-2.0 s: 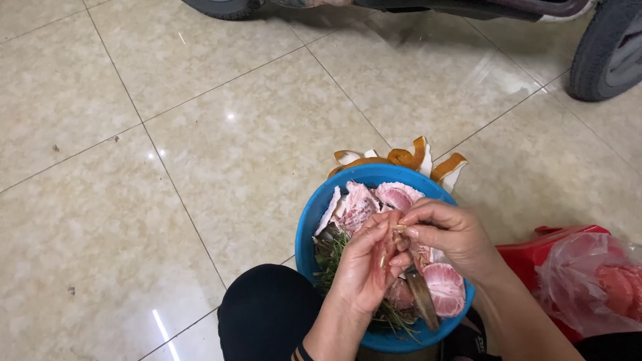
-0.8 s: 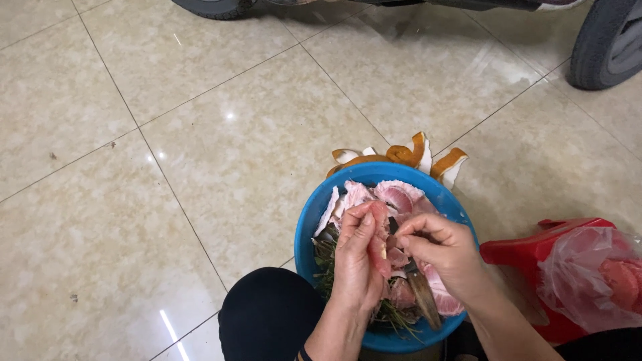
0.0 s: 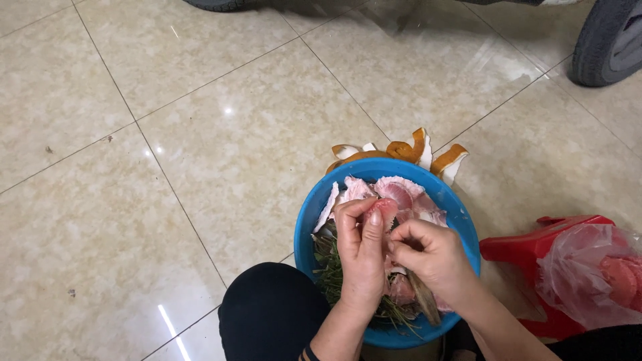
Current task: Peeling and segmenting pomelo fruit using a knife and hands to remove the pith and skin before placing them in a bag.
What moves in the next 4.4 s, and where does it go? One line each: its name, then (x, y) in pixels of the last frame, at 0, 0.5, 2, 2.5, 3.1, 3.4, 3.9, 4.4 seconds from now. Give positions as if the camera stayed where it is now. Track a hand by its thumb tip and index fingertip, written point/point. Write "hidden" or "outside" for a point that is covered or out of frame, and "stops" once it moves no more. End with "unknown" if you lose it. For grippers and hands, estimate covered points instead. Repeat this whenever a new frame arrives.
knife with wooden handle: (416, 281) (416, 281) (404, 247) (450, 277) (421, 297) (441, 297) (422, 300) (421, 298)
peeled pink pomelo segment: (386, 226) (378, 232) (369, 228) (371, 225) (356, 214) stops
left hand: (377, 215)/(376, 203) (364, 209)/(365, 199) (348, 203)/(361, 194) (349, 196)/(361, 185) (329, 195)/(342, 182) (326, 193)/(340, 184) (322, 195)/(336, 187) (324, 198)/(338, 189)
right hand: (395, 252)/(391, 249) (401, 244)/(395, 243) (410, 282)/(411, 240) (453, 280)/(442, 235) (425, 326)/(411, 272) (440, 323)/(436, 251) (420, 323)/(410, 273) (413, 313)/(410, 264)

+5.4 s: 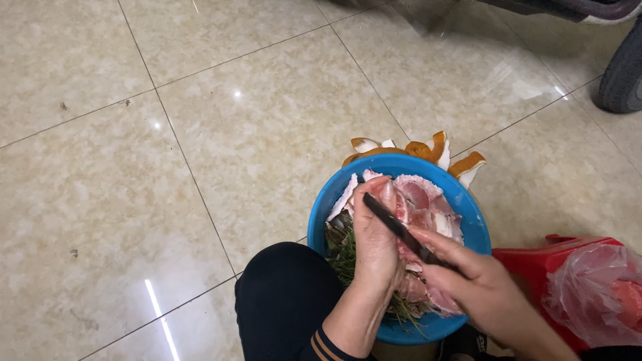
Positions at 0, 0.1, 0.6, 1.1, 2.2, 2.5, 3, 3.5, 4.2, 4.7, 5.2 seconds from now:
knife with wooden handle: (428, 257) (440, 253) (448, 278) (431, 269) (444, 281) (437, 268) (495, 222) (451, 283) (461, 250) (428, 273) (430, 295)
peeled pink pomelo segment: (400, 216) (406, 229) (393, 215) (394, 208) (397, 211) (405, 214) (412, 234) (407, 228) (420, 244) (409, 241) (395, 233)
left hand: (388, 191)/(390, 185) (390, 191)/(395, 183) (373, 189)/(384, 178) (386, 200)/(383, 185) (380, 195)/(390, 181) (399, 209)/(399, 188) (403, 207)/(412, 193) (394, 203)/(403, 188) (416, 219)/(423, 204) (402, 208)/(425, 199) (390, 201)/(400, 187)
right hand: (431, 278)/(412, 236) (446, 272)/(420, 233) (447, 305)/(447, 231) (413, 288)/(425, 230) (437, 301)/(440, 235) (422, 286)/(425, 226) (496, 239)/(474, 192) (444, 306)/(444, 243) (462, 277)/(442, 223) (419, 281)/(422, 259) (530, 260)/(551, 264)

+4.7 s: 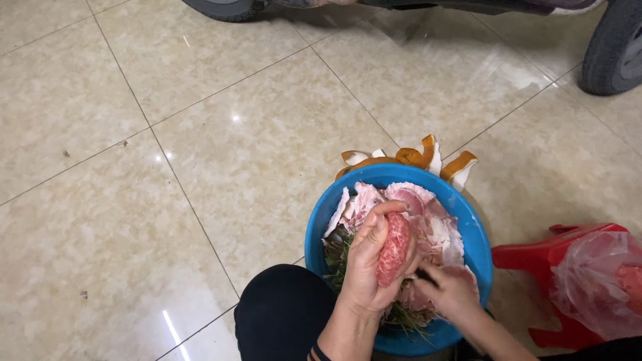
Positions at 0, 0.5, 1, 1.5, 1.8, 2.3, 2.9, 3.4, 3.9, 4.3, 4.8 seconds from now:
knife with wooden handle: (425, 276) (429, 298) (429, 298) (429, 298) (429, 298) (429, 298) (427, 297) (491, 326) (504, 334) (497, 321) (464, 336)
peeled pink pomelo segment: (393, 248) (381, 241) (442, 259) outside (621, 292) (631, 291) stops
pink pomelo segment with row of seeds: (408, 201) (408, 201) (408, 201) (408, 201) (408, 201) hidden hidden (411, 230) (425, 260) (401, 251) (402, 244)
left hand: (381, 217)/(403, 206) (371, 210)/(380, 195) (456, 244)/(448, 222) (503, 270)/(471, 220) (486, 259)/(463, 218) (412, 201)/(414, 193) (410, 202)/(405, 199) (412, 228)/(402, 226) (414, 262)/(433, 238) (393, 248)/(403, 228) (390, 225)/(403, 219)
right hand: (418, 285)/(419, 262) (513, 256)/(533, 257) (466, 277)/(453, 244) outside outside (458, 310)/(454, 283) (431, 328)/(427, 282) (501, 317)/(464, 287) (508, 319)/(483, 267) (493, 321)/(479, 266) (451, 350)/(449, 288)

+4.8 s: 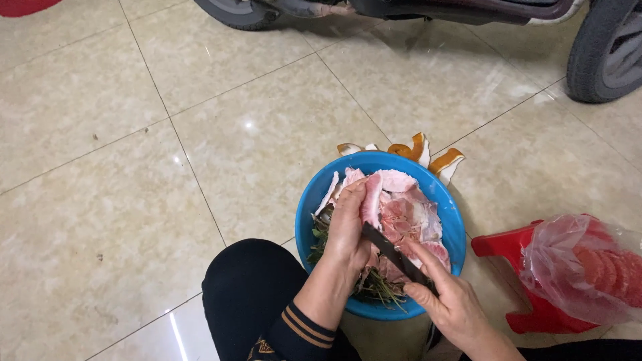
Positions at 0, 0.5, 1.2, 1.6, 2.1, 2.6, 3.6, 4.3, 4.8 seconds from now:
knife with wooden handle: (419, 278) (410, 261) (400, 236) (443, 222) (420, 247) (390, 217) (436, 177) (398, 252) (398, 252)
pink pomelo segment with row of seeds: (371, 202) (375, 198) (385, 202) (377, 205) (377, 197) (376, 199) (383, 212) (383, 200) (383, 198)
left hand: (361, 185)/(373, 182) (362, 186)/(371, 182) (377, 186)/(385, 183) (371, 188)/(384, 183) (370, 185)/(381, 177) (368, 185)/(377, 184) (384, 195)/(399, 185) (380, 189)/(383, 176) (389, 201)/(387, 183)
right hand: (408, 289)/(412, 243) (396, 271)/(403, 225) (393, 253)/(391, 212) (452, 241)/(444, 209) (412, 265)/(420, 221) (384, 238)/(388, 196) (450, 159)/(435, 150) (417, 193)/(415, 185) (404, 193)/(404, 183)

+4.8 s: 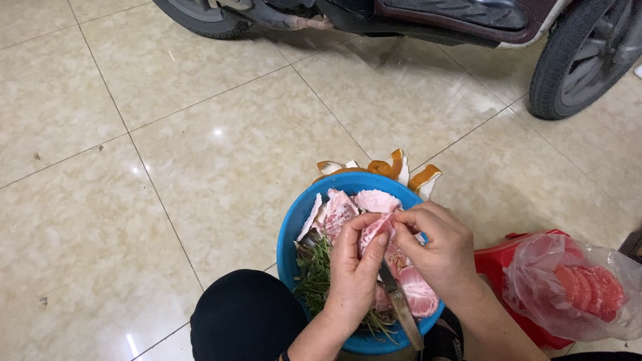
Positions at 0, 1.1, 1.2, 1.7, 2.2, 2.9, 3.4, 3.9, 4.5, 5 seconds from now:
pink pomelo segment with row of seeds: (377, 237) (382, 241) (378, 242) (363, 239) (356, 236) (365, 239) (372, 244) (354, 240) (356, 245) (380, 227)
left hand: (384, 240)/(380, 219) (374, 231)/(383, 223) (369, 229)/(378, 221) (349, 225)/(358, 212) (338, 219)/(349, 209) (342, 210)/(350, 209) (356, 220)/(362, 213) (335, 216)/(343, 211) (344, 216)/(352, 217) (362, 224)/(353, 213)
right hand: (399, 230)/(399, 220) (392, 237)/(392, 235) (395, 241)/(394, 239) (369, 262)/(368, 261) (372, 265)/(371, 262) (389, 239)/(384, 215) (385, 233)/(386, 230) (374, 266)/(376, 228) (410, 213)/(411, 217) (388, 236)/(386, 212)

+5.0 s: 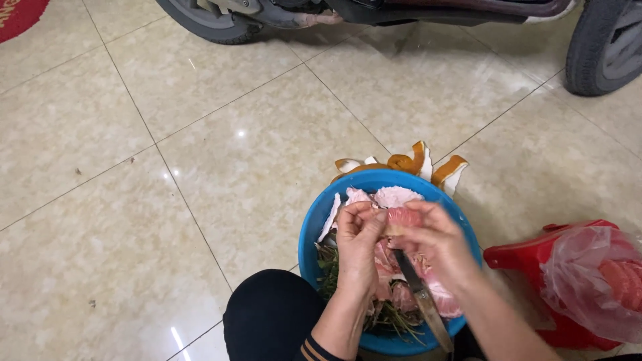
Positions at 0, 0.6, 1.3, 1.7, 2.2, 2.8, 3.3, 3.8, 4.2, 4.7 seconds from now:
pink pomelo segment with row of seeds: (399, 220) (400, 222) (404, 223) (398, 216) (382, 221) (381, 227) (377, 230) (360, 218) (382, 219) (390, 229)
left hand: (380, 218)/(370, 206) (387, 215)/(389, 202) (394, 216)/(399, 199) (402, 219)/(402, 196) (361, 206)/(380, 198) (377, 212)/(382, 210) (361, 206)/(372, 205) (324, 202)/(359, 185) (370, 212)/(374, 193) (379, 215)/(384, 202)
right hand: (408, 229)/(406, 204) (420, 218)/(415, 197) (424, 206)/(420, 195) (408, 219)/(407, 210) (413, 225)/(408, 223) (409, 228)/(404, 219) (411, 229)/(410, 227) (412, 225)/(407, 220) (394, 218)/(392, 216) (408, 224)/(406, 218)

